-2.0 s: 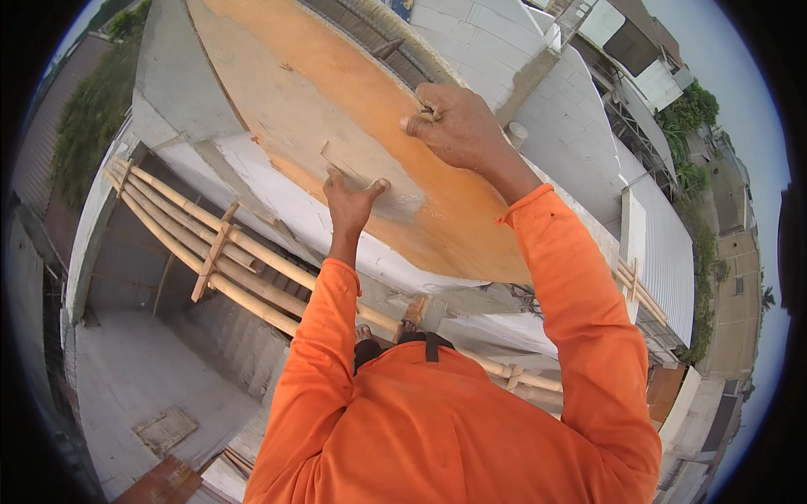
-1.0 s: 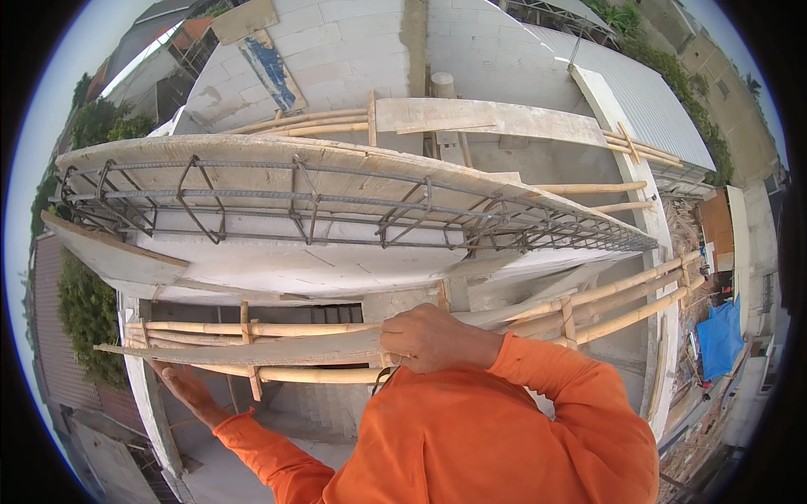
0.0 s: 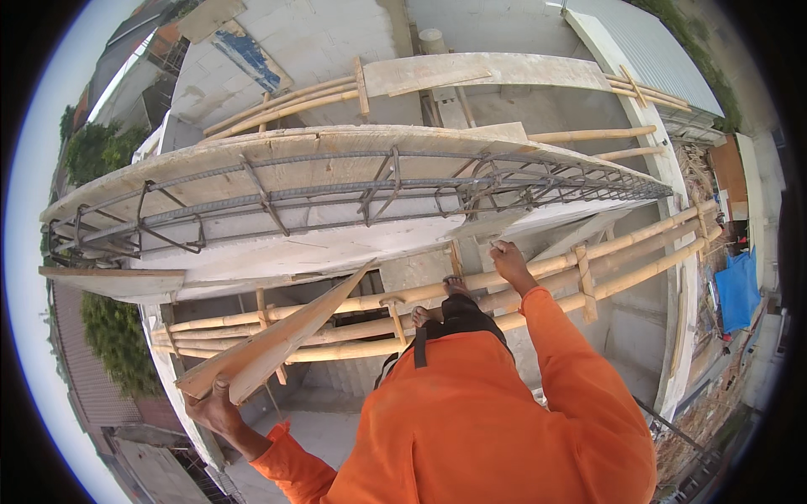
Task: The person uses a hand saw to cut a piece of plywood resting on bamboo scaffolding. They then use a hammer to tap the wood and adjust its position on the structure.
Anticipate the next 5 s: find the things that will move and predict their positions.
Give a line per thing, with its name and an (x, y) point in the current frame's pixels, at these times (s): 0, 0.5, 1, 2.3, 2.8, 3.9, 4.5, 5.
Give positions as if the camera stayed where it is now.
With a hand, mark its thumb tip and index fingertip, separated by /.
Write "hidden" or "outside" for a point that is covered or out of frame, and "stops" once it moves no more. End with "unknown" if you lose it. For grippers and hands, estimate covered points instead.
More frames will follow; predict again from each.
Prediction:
orange plywood sheet with gray patch: (277, 340) (276, 396) (318, 409) (290, 392) (319, 404) (377, 404) (403, 404) (428, 368)
left hand: (221, 375)/(196, 367) (173, 472)/(176, 478) (239, 484)/(233, 484) (546, 410)/(551, 409) (507, 431)/(508, 434) (502, 462)/(503, 461) (447, 406)/(447, 405) (446, 397)/(451, 397)
right hand: (491, 250)/(493, 248) (488, 221)/(493, 212) (500, 231)/(500, 227) (248, 337)/(262, 330) (278, 364)/(290, 354) (334, 412)/(348, 384) (353, 416)/(362, 398) (435, 342)/(430, 333)

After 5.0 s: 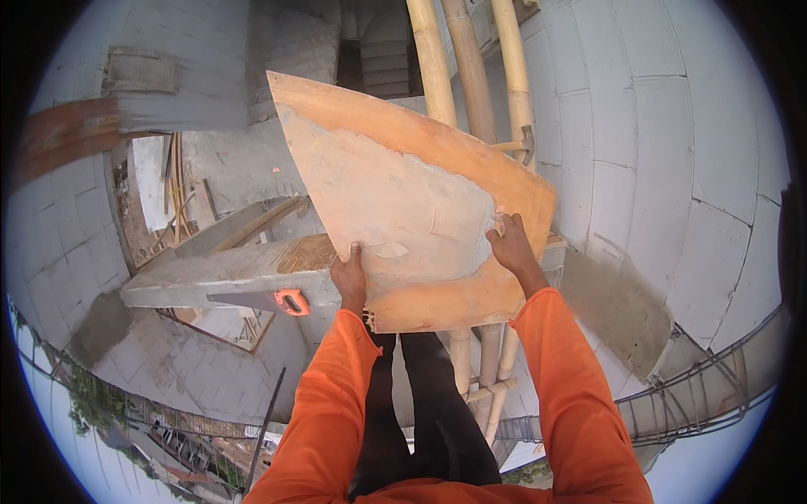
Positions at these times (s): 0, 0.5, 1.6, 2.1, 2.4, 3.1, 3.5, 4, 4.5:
orange plywood sheet with gray patch: (422, 208) (433, 227) (408, 207) (428, 208) (430, 197) (436, 196) (443, 201) (444, 199) (433, 210)
claw hammer with wooden handle: (516, 146) (516, 146) (504, 136) (558, 127) (496, 183) (490, 231) (493, 251) (489, 257) (491, 234)
left hand: (356, 242)/(347, 244) (368, 255)/(349, 265) (359, 244)/(356, 241) (363, 227)/(360, 230) (365, 204)/(357, 207) (371, 185)/(363, 186) (380, 189)/(371, 187) (384, 181)/(375, 176) (382, 220)/(370, 214)
right hand: (489, 232)/(496, 219) (507, 340)/(510, 335) (512, 141)/(518, 127) (583, 94)/(592, 84) (525, 195)/(528, 188) (522, 246)/(530, 235) (517, 270)/(526, 265) (502, 279)/(514, 275) (512, 252)/(525, 249)

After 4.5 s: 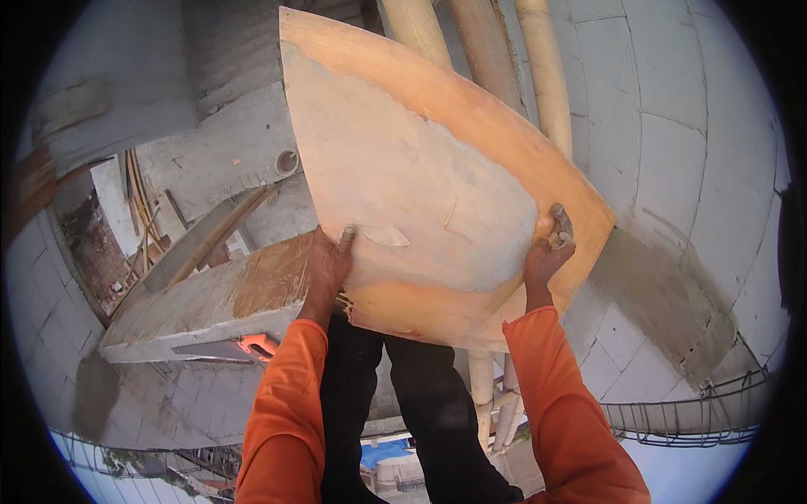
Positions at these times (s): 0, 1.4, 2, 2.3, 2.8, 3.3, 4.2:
orange plywood sheet with gray patch: (429, 195) (433, 207) (397, 208) (397, 208) (397, 208) (368, 163) (356, 180)
claw hammer with wooden handle: (545, 249) (512, 247) (544, 321) stops
hand saw with orange handle: (233, 348) (231, 349) (189, 418) (152, 428) (71, 147) (167, 22) (173, 23)
left hand: (354, 227)/(336, 218) (287, 339)/(270, 341) (238, 437)/(226, 431) (221, 447)/(210, 441) (266, 268)/(248, 262) (310, 140)/(292, 134) (310, 132)/(298, 130)
right hand: (544, 241)/(560, 234) (537, 211)/(550, 187) (549, 332)/(551, 315) (580, 266)/(579, 247) (370, 30)/(372, 33) (308, 20)/(311, 28) (306, 14)/(313, 27)

